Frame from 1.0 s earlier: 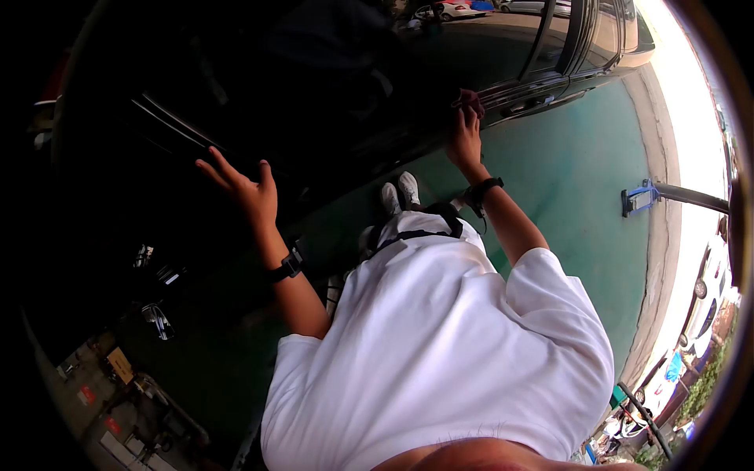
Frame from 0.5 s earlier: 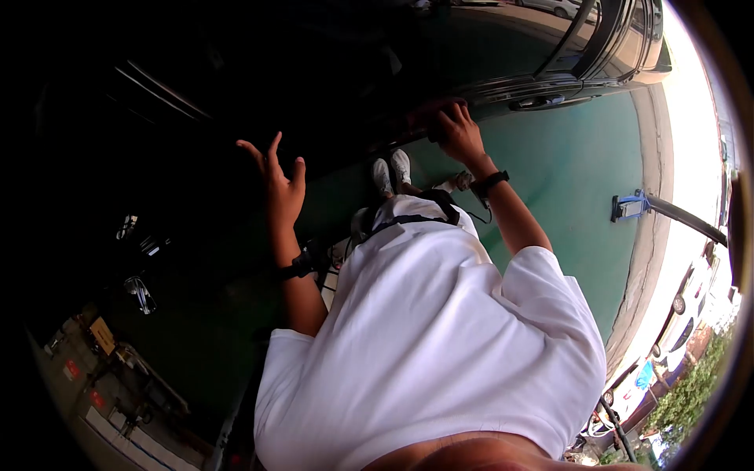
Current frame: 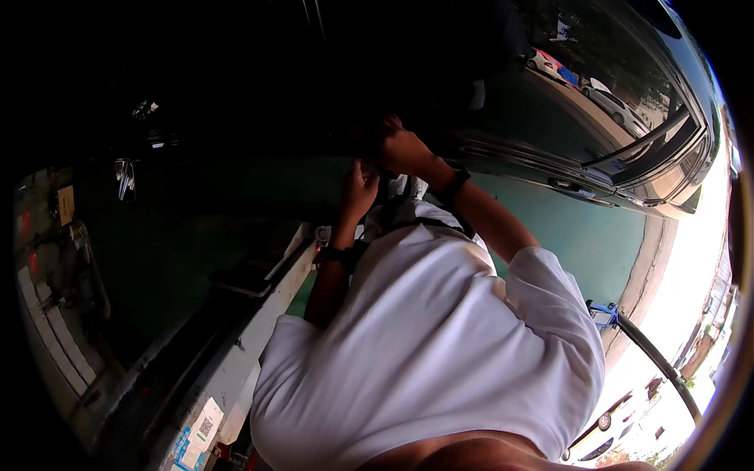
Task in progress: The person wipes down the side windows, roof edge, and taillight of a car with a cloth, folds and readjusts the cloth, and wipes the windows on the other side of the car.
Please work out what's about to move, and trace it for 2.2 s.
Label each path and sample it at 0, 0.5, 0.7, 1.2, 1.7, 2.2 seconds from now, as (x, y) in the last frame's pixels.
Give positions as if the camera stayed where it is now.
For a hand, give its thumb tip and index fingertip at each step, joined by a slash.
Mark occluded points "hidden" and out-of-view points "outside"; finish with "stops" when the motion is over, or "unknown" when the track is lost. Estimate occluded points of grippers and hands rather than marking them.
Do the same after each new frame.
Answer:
maroon cloth: (384, 127) (435, 134) (489, 138) (396, 77) (324, 64) (364, 41)
left hand: (377, 177)/(368, 158) (429, 164)/(424, 128) (477, 170)/(484, 139) (429, 130)/(422, 100) (349, 99)/(309, 70) (354, 69)/(296, 10)
right hand: (375, 152)/(360, 134) (438, 162)/(434, 133) (487, 153)/(494, 123) (405, 103)/(403, 75) (345, 100)/(342, 69) (389, 85)/(397, 85)

